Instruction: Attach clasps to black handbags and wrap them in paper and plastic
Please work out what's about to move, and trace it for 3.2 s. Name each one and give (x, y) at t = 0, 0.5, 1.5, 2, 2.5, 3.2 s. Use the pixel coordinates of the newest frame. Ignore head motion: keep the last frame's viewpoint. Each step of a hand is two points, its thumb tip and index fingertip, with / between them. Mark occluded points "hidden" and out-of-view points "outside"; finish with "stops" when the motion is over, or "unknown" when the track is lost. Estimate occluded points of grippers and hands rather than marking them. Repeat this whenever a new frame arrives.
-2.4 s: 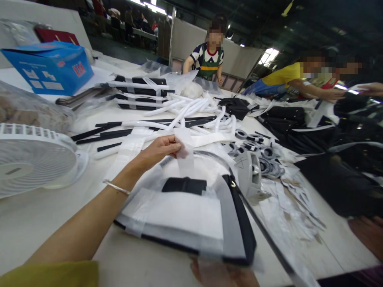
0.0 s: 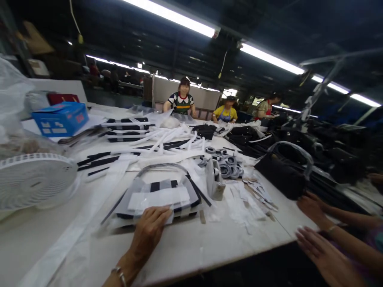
single white wrapping strip: (166, 194) (163, 194) (159, 189) (162, 170) (173, 137) (178, 155)
bundle of white wrapping strips: (168, 158) (168, 158) (168, 158) (168, 158) (168, 158) (178, 157)
left hand: (162, 217)/(173, 212) (163, 215)/(170, 215) (161, 214)/(169, 212) (155, 180)/(154, 168) (168, 152)/(168, 156) (164, 162)/(163, 156)

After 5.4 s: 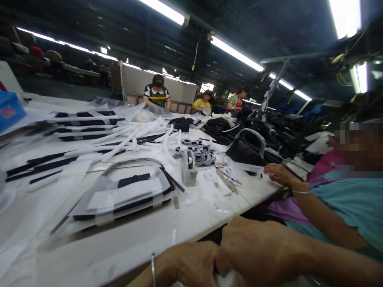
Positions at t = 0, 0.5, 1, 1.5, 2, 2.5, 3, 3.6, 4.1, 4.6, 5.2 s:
bundle of white wrapping strips: (227, 280) (215, 237) (206, 220) (199, 206) (195, 213) (197, 211) (197, 210) (197, 210) (196, 209) (195, 209) (199, 213)
brown cardboard strip: hidden hidden hidden hidden hidden hidden hidden (222, 185) (218, 182) (216, 203) hidden
right hand: outside/(218, 281) (216, 234)/(205, 221) (227, 182)/(229, 181) (226, 181)/(230, 181) (243, 190)/(238, 186) (238, 187)/(240, 188) (230, 186)/(234, 186) (233, 182)/(235, 182) (223, 189)/(224, 186) (223, 201)/(223, 204) (207, 219)/(202, 216)

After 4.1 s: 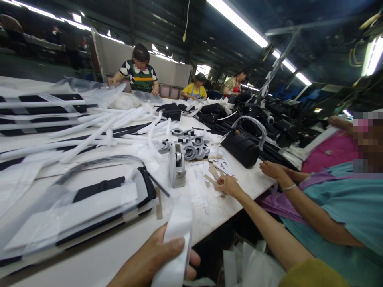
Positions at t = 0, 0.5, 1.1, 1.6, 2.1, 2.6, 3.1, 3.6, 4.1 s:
bundle of white wrapping strips: (178, 236) (175, 240) (181, 245) (181, 248) (183, 231) (174, 234) (174, 230) (179, 229) (177, 228)
brown cardboard strip: (211, 180) (206, 214) hidden hidden (174, 215) (178, 222) (163, 213) (168, 221) hidden
left hand: (187, 235)/(188, 226) (187, 234)/(190, 225) (198, 243)/(201, 233) (198, 252)/(202, 238) (185, 234)/(183, 219) (176, 224)/(174, 209) (176, 224)/(169, 214) (168, 217)/(170, 226) (176, 226)/(164, 232)
right hand: (216, 188)/(218, 185) (215, 215)/(216, 215) (192, 249)/(187, 242) (190, 243)/(180, 237) (188, 225)/(181, 220) (189, 233)/(183, 221) (182, 221)/(179, 227) (185, 217)/(184, 225) (181, 220)/(181, 223)

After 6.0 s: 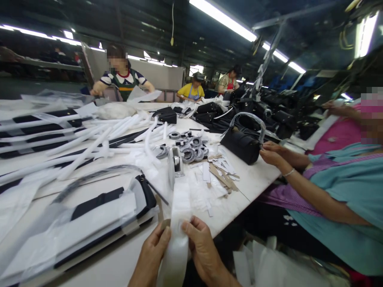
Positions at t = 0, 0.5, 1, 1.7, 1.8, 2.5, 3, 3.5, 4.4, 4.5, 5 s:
bundle of white wrapping strips: (178, 227) (178, 216) (175, 216) (176, 220) (178, 221) (180, 227) (181, 227) (176, 228) (185, 232) (187, 237) (172, 253)
right hand: (183, 225)/(179, 222) (181, 223)/(174, 219) (175, 222)/(170, 220) (175, 220)/(174, 220) (177, 218)/(175, 217) (179, 222)/(178, 221) (180, 221)/(181, 219) (184, 216)/(183, 224) (180, 169)/(182, 175) (178, 170)/(180, 176) (177, 172)/(180, 173)

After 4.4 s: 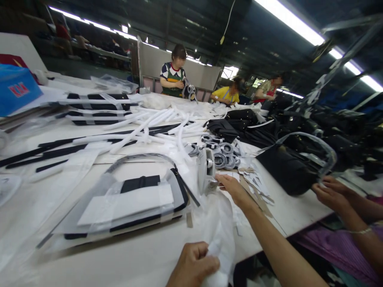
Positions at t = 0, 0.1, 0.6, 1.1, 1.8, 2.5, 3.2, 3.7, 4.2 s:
bundle of white wrapping strips: (220, 243) (222, 250) (210, 261) (197, 271) (203, 265) (201, 265) (210, 268) (249, 274) (296, 230)
left hand: (219, 262)/(216, 269) (221, 271)/(218, 279) (211, 267)/(212, 270) (199, 273)/(204, 266) (205, 262)/(207, 277) (204, 256)/(207, 252) (205, 245)/(212, 244) (246, 240)/(241, 225) (304, 183)/(288, 175)

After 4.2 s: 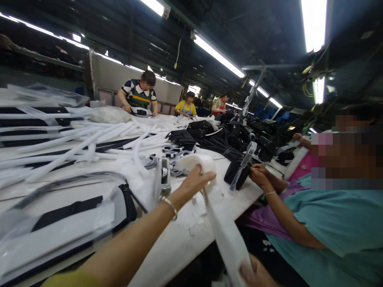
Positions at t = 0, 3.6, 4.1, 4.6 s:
left hand: (218, 172)/(214, 169) outside outside unknown

